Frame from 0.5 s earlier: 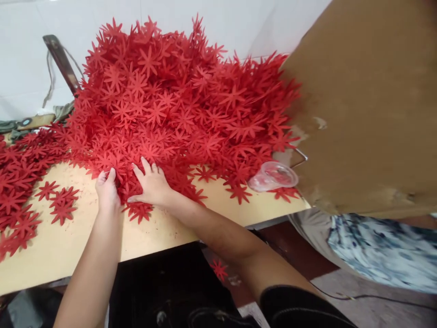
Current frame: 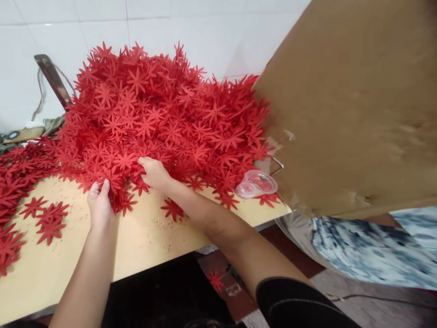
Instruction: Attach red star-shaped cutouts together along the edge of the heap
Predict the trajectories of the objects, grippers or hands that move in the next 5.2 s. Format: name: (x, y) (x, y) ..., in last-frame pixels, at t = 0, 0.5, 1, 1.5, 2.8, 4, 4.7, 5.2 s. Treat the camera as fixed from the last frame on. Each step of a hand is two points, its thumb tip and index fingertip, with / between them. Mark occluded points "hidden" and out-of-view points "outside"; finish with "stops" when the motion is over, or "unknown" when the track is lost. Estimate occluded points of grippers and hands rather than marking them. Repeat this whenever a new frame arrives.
bunch of red star cutouts: (111, 187) (111, 186) (116, 186) (113, 183) (132, 188) (132, 190) (136, 191) (128, 194)
loose clump of red star cutouts: (139, 169) (178, 78) (183, 110) (189, 84) hidden hidden hidden hidden
left hand: (112, 179)/(107, 179) (112, 180)/(109, 181) (117, 178)/(114, 180) (114, 178)/(110, 179) (133, 184)/(127, 181) (128, 185)/(131, 181) (132, 183)/(131, 188) (129, 181)/(121, 189)
right hand: (143, 172)/(136, 165) (188, 83)/(183, 57) (185, 119)/(186, 106) (185, 100)/(197, 80) (150, 163)/(155, 169) (152, 167)/(167, 180) (142, 184)/(152, 190) (168, 183)/(167, 179)

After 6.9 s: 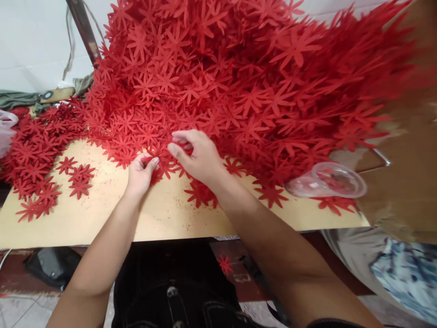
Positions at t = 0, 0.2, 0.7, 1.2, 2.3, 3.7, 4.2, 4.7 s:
right hand: (167, 146)/(169, 138) (151, 161)/(153, 156) (159, 152)/(168, 152) (175, 141)/(180, 138) (166, 146)/(173, 151) (171, 147)/(182, 142) (171, 147)/(181, 143) (173, 150)/(184, 143)

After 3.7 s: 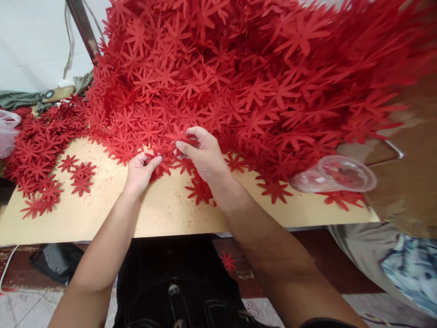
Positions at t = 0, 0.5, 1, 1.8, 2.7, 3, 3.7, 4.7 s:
bunch of red star cutouts: (160, 161) (158, 160) (161, 160) (160, 159) (161, 158) (163, 161) (148, 163) (158, 159)
left hand: (166, 157)/(159, 158) (157, 149)/(152, 160) (165, 154)/(157, 158) (161, 150)/(155, 163) (163, 154)/(155, 152) (168, 157)/(164, 155) (149, 146)/(143, 148) (169, 157)/(156, 145)
right hand: (171, 143)/(183, 138) (171, 143)/(181, 139) (173, 146)/(185, 138) (173, 147)/(177, 145) (171, 143)/(186, 159) (165, 149)/(175, 166) (169, 148)/(176, 161) (157, 155)/(156, 153)

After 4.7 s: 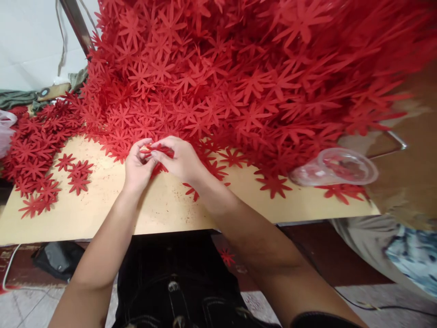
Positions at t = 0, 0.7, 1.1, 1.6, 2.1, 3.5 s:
bunch of red star cutouts: (154, 156) (157, 156) (160, 158) (193, 142) (182, 160) (210, 152)
left hand: (166, 154)/(153, 142) (159, 150)/(155, 153) (156, 148)/(152, 143) (147, 151)/(148, 147) (181, 156)/(186, 152) (82, 158)/(80, 150)
right hand: (153, 152)/(153, 150) (160, 145)/(168, 150) (162, 144)/(169, 152) (181, 136)/(195, 150) (172, 145)/(180, 158) (200, 150)/(194, 143)

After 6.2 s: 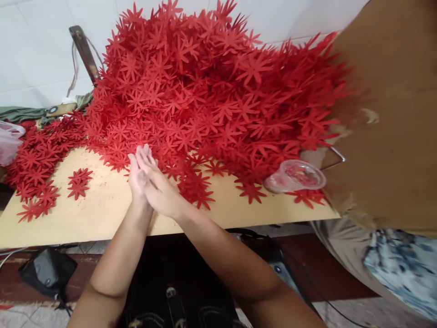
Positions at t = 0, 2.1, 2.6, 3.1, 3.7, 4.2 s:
left hand: (145, 159)/(144, 140) (175, 144)/(157, 124) (205, 168)/(174, 126) (198, 175)/(182, 141) (165, 155)/(168, 153) (181, 181)/(173, 166)
right hand: (134, 163)/(132, 152) (199, 137)/(154, 132) (205, 133)/(160, 122) (198, 138)/(167, 130) (191, 153)/(172, 160) (196, 141)/(176, 157)

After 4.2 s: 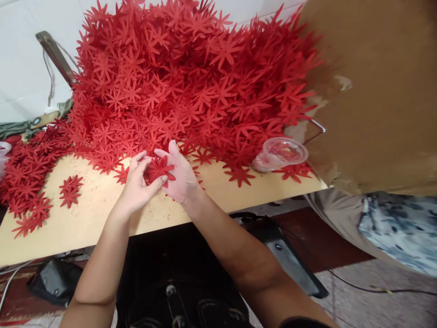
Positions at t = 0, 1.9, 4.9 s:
bunch of red star cutouts: (158, 169) (147, 165) (129, 157)
left hand: (166, 176)/(158, 162) (142, 163)/(141, 161) (123, 156)/(125, 156)
right hand: (173, 135)/(156, 154) (242, 153)/(239, 149) unknown

